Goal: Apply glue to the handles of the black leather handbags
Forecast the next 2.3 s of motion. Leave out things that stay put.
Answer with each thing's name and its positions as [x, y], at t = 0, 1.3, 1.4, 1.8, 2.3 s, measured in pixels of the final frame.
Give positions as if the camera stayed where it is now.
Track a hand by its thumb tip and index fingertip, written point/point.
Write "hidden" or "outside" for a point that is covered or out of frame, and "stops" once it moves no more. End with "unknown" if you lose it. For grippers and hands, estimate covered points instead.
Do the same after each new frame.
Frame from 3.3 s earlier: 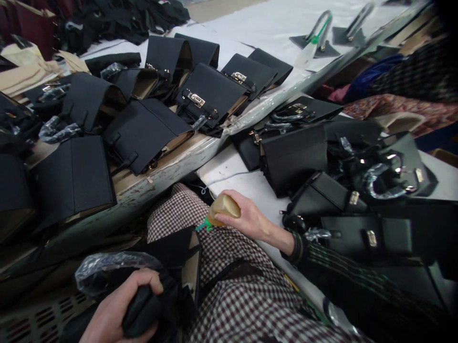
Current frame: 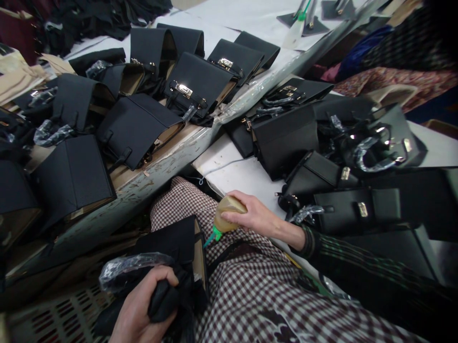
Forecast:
glue bottle with green nozzle: [227, 215] [240, 220] [238, 218] [234, 232] [225, 214]
black leather handbag with plastic-wrapped handle: [162, 274] [163, 266] stops
right hand: [221, 214]/[225, 207] [233, 216]/[231, 212] [234, 212]/[232, 210] [228, 226]/[227, 221] [218, 212]/[220, 207]

